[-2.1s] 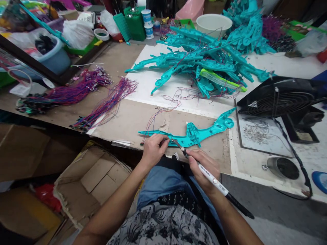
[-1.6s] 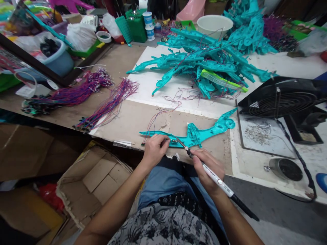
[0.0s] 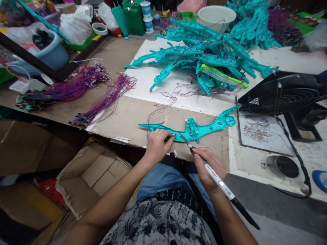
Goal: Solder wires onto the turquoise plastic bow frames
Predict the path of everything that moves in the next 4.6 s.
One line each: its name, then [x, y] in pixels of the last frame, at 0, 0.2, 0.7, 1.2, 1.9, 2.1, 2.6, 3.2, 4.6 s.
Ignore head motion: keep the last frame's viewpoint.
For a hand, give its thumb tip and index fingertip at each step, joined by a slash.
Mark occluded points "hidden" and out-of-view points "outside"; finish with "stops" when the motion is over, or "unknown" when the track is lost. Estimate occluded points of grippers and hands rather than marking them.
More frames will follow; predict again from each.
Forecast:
white soldering iron: [217, 178] [217, 180] [214, 180] [230, 172] [198, 143] [193, 150] [239, 151] [238, 140] hidden
turquoise plastic bow frame: [193, 132] [193, 132] [193, 132] [193, 132] [189, 138] [182, 145] [184, 147] [184, 146] [103, 185]
thin red and blue wire: [156, 112] [156, 112] [157, 113] [157, 111] [163, 109] [161, 112] [196, 133] [194, 138] hidden
left hand: [173, 137]/[173, 139] [173, 137]/[174, 140] [175, 137]/[174, 140] [174, 137]/[174, 140] [164, 126]/[159, 117] [157, 120]/[157, 119] [183, 135]/[187, 134] [164, 145]/[165, 144] [111, 190]/[106, 193]
right hand: [196, 156]/[192, 150] [196, 157]/[191, 154] [194, 159]/[189, 155] [212, 152]/[211, 143] [185, 147]/[187, 128] [182, 150]/[183, 135] [210, 138]/[213, 131] [225, 131]/[219, 126] unknown

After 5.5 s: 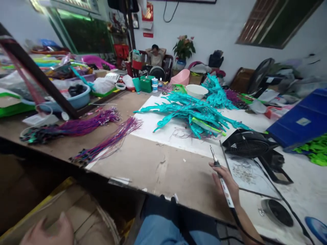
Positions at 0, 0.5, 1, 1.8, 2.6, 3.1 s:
white soldering iron: [225, 187] [218, 180] [219, 179] [233, 186] [295, 127] [299, 230]
turquoise plastic bow frame: hidden [167, 106] [168, 100] [147, 63] [226, 55] hidden
right hand: [212, 175]/[211, 168] [212, 174]/[208, 167] [214, 173]/[210, 167] [223, 172]/[223, 165] [275, 107]/[289, 101] [228, 228]/[279, 195]

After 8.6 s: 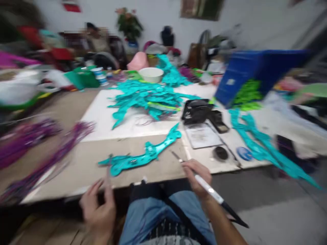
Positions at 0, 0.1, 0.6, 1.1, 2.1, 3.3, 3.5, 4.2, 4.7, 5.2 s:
white soldering iron: [205, 185] [202, 183] [161, 162] [162, 162] [158, 163] [168, 166] [168, 166] [184, 179] [171, 211] [199, 194]
turquoise plastic bow frame: [149, 153] [149, 153] [144, 156] [147, 156] [145, 156] [152, 159] [152, 160] stops
thin red and blue wire: hidden [107, 186] [107, 186] [87, 210] [113, 222] [113, 222] [113, 222] [132, 213] [140, 214] [145, 207]
left hand: [109, 189]/[103, 183] [105, 195]/[101, 190] [125, 199]/[128, 195] [103, 212]/[105, 215] [125, 170]/[129, 161] [101, 166]/[104, 164] [96, 194]/[97, 194] [126, 196]/[128, 203] [121, 187]/[124, 195] [117, 203]/[120, 211]
right hand: [186, 169]/[182, 169] [182, 167]/[177, 161] [151, 160]/[149, 152] [151, 161]/[150, 152] [148, 162]/[145, 154] [157, 167]/[155, 158] [156, 166]/[154, 158] [168, 169]/[167, 165] [151, 217]/[155, 198] [180, 183]/[184, 174]

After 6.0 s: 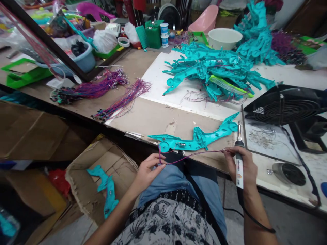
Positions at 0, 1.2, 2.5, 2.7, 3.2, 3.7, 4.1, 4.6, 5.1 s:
white soldering iron: [239, 167] [237, 169] [229, 180] [226, 183] [222, 158] [246, 161] [284, 150] [226, 153] [223, 155]
turquoise plastic bow frame: [199, 140] [201, 134] [200, 137] [200, 137] [201, 138] [206, 140] [220, 146] [204, 142] [203, 143]
thin red and blue wire: [186, 157] [192, 148] [185, 152] [185, 153] [187, 157] [222, 147] [224, 113] [160, 68] [148, 67]
left hand: [165, 165]/[168, 165] [180, 138]/[182, 138] [180, 142]/[180, 143] [180, 141]/[180, 143] [176, 145]/[178, 145] [200, 147]/[200, 140] [199, 116]/[196, 121] [155, 81]/[155, 88] [152, 77]/[157, 86]
right hand: [225, 153]/[229, 149] [214, 151]/[209, 143] [205, 157]/[201, 157] [201, 159]/[197, 157] [212, 148]/[212, 141] [227, 145]/[228, 139] [256, 133]/[264, 124] [213, 140]/[212, 133] [211, 141]/[211, 135]

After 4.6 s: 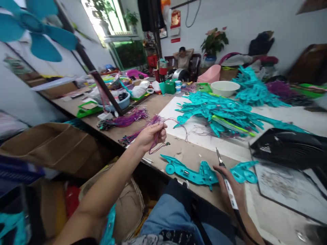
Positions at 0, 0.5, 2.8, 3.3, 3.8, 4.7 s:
white soldering iron: [229, 191] [225, 191] hidden hidden [219, 181] [217, 183]
turquoise plastic bow frame: [206, 175] [204, 175] [201, 168] stops
thin red and blue wire: [166, 122] [162, 124] [149, 93] hidden hidden hidden
left hand: [164, 124]/[164, 128] [163, 123]/[166, 127] [149, 90]/[150, 92] [135, 143]/[133, 142] [134, 118]/[133, 121] unknown

